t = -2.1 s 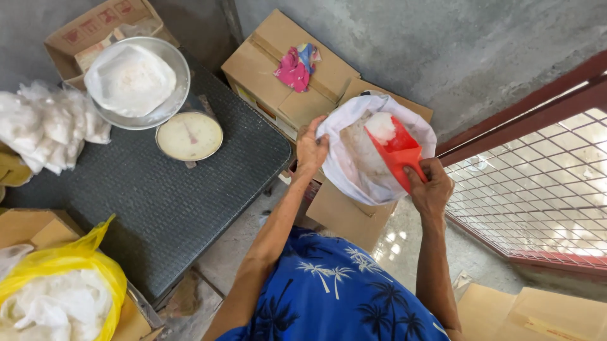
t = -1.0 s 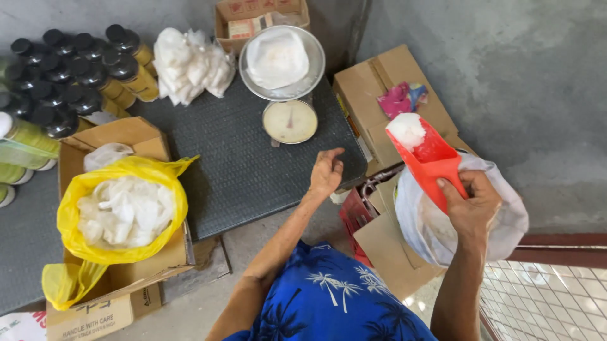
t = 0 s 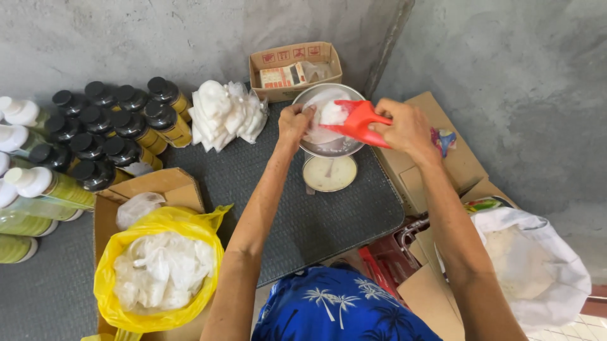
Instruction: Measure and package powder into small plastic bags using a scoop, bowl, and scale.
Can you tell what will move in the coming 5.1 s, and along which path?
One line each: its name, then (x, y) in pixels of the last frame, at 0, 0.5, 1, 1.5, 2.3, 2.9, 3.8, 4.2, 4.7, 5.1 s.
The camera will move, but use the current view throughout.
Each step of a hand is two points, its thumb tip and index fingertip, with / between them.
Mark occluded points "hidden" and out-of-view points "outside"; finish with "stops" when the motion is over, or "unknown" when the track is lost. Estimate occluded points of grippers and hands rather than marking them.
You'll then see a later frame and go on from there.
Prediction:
red plastic scoop: (357, 121) (351, 109) (362, 107) (453, 142) (507, 262) stops
small plastic bag of powder: (322, 121) (323, 119) (322, 118) (336, 106) (352, 121) (352, 121) (334, 118) (329, 115) (331, 103) (328, 93)
left hand: (312, 108)/(312, 116) (306, 99)/(310, 97) (305, 98)/(307, 90) (323, 106)/(310, 84) (553, 251)/(554, 240) (558, 259)/(560, 243) (313, 136)/(298, 122) (313, 110)/(303, 107) (306, 84)/(308, 89) (300, 65)/(303, 69)
right hand: (372, 126)/(381, 111) (363, 113)/(363, 99) (374, 112)/(380, 98) (476, 158)/(489, 157) (587, 277)/(602, 268) (563, 251)/(568, 240) (360, 105)/(371, 88) (347, 99)/(351, 95) (349, 71)/(349, 71) (360, 51)/(363, 48)

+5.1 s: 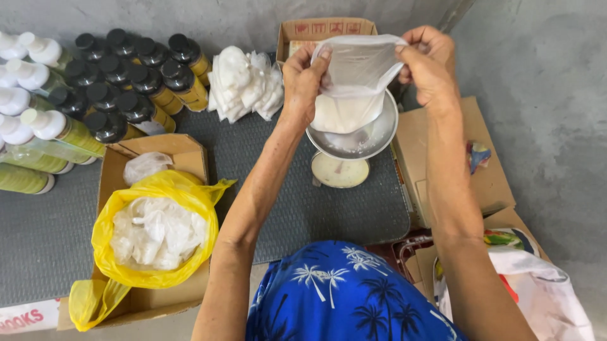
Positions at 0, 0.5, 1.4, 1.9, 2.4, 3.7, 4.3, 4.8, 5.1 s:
small plastic bag of powder: (351, 87) (354, 89) (367, 97) (359, 103) (344, 120) (349, 122) (344, 122) (347, 122) (357, 114)
left hand: (327, 51)/(330, 55) (322, 50)/(321, 45) (350, 65)/(356, 55) (338, 95)/(342, 87) (311, 92)/(322, 88) (316, 100)/(323, 101) (309, 104)/(320, 102) (327, 117)/(321, 104) (333, 117)/(326, 97)
right hand: (398, 47)/(402, 45) (434, 37)/(438, 36) (340, 137)/(350, 98) (437, 63)/(423, 56) (373, 131)/(373, 128) (381, 105)/(374, 109) (375, 111)/(374, 101) (380, 118)/(374, 98) (393, 125)/(390, 108)

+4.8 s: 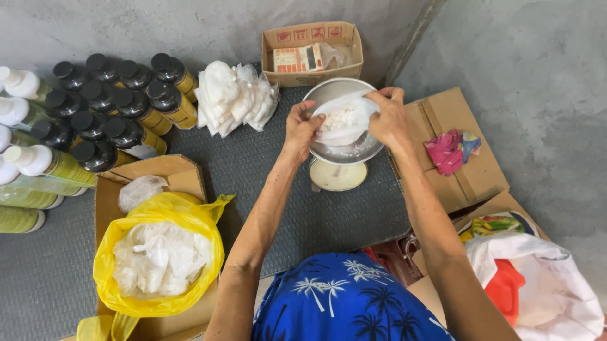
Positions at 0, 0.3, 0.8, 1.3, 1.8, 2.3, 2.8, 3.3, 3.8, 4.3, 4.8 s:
red plastic scoop: (506, 289) (506, 289) (506, 289) (518, 287) (551, 302) (540, 285) (535, 282) (562, 316) (583, 270) (433, 170) (363, 122)
small plastic bag of powder: (343, 119) (345, 109) (345, 109) (345, 109) (345, 109) (345, 109) (345, 109) (345, 109) (345, 109) (345, 109) (322, 110)
left hand: (323, 117)/(315, 104) (330, 117)/(321, 97) (423, 157)/(431, 137) (517, 270)/(526, 260) (529, 261)/(536, 236) (530, 255)/(529, 227) (519, 246)/(522, 225) (515, 241)/(518, 222) (463, 221)/(467, 203) (312, 143)/(310, 129) (311, 101)/(304, 95)
right hand: (376, 111)/(368, 92) (393, 119)/(388, 102) (551, 238)/(561, 223) (526, 303)/(543, 303) (551, 319)/(566, 322) (549, 313)/(554, 300) (547, 304)/(560, 300) outside outside (469, 202)/(481, 197) (381, 136)/(390, 126)

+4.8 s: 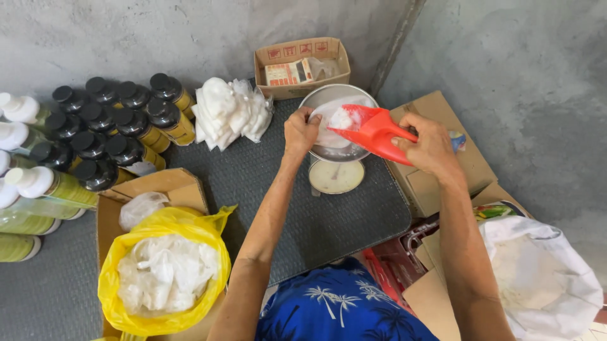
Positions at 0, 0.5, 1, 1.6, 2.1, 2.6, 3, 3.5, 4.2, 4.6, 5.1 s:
red plastic scoop: (373, 131) (363, 122) (366, 120) (406, 134) (553, 251) (514, 265) stops
small plastic bag of powder: (330, 123) (327, 123) (327, 121) (348, 117) (348, 117) (348, 117) (348, 117) (348, 117) (341, 122) (347, 96) (352, 98)
left hand: (321, 115)/(313, 110) (314, 102)/(316, 100) (316, 102)/(319, 100) (325, 110)/(313, 91) (488, 223)/(484, 218) (541, 255)/(544, 244) (549, 270)/(550, 252) (385, 200)/(386, 180) (331, 121)/(309, 109) (323, 72)/(322, 73) (327, 56)/(327, 48)
right hand: (396, 142)/(403, 132) (384, 125)/(384, 114) (388, 129)/(388, 116) (428, 155)/(440, 156) outside outside (547, 255)/(546, 250) (465, 199)/(471, 184) (349, 115)/(360, 88) (375, 50)/(376, 46) (360, 145)/(359, 88)

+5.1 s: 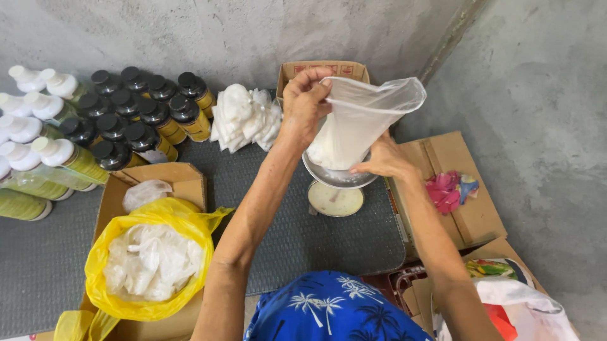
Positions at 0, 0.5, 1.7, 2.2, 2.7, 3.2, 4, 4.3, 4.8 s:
small plastic bag of powder: (351, 125) (352, 142) (347, 147) (340, 159) (342, 158) (289, 151) (252, 225) (249, 220) (247, 221)
left hand: (330, 82)/(330, 74) (367, 109)/(370, 93) (348, 152)/(349, 139) (349, 152)/(351, 140) (351, 159)/(347, 150) (289, 138)/(286, 132) (245, 220)/(246, 218) (244, 213)/(247, 211) (250, 223)/(255, 223)
right hand: (353, 172)/(361, 116) (326, 140)/(331, 113) (385, 89)/(389, 87) (341, 159)/(349, 135) (378, 118)/(378, 129) (328, 152)/(327, 168) (266, 211)/(271, 217) (244, 198)/(242, 205) (242, 237)/(242, 228)

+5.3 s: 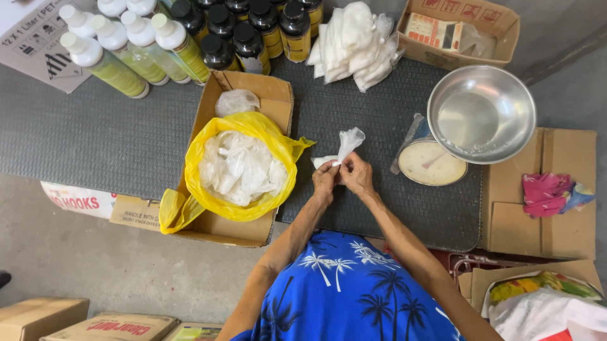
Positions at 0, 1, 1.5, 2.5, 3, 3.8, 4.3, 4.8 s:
small plastic bag of powder: (339, 156) (327, 161) (330, 165) (327, 105) stops
empty small plastic bag: hidden hidden hidden hidden hidden hidden (182, 171) (198, 164)
left hand: (337, 165)/(338, 161) (334, 168)/(335, 165) (332, 171)/(330, 166) (250, 178)/(248, 171) (199, 171)/(201, 172) (211, 185)/(200, 169) (179, 174)/(177, 167) (206, 171)/(196, 161)
right hand: (342, 165)/(344, 163) (339, 164)/(340, 163) (337, 167)/(338, 165) (303, 116)/(303, 112) (266, 180)/(262, 172) (246, 184)/(241, 170) (251, 188)/(242, 167) (230, 164)/(227, 163)

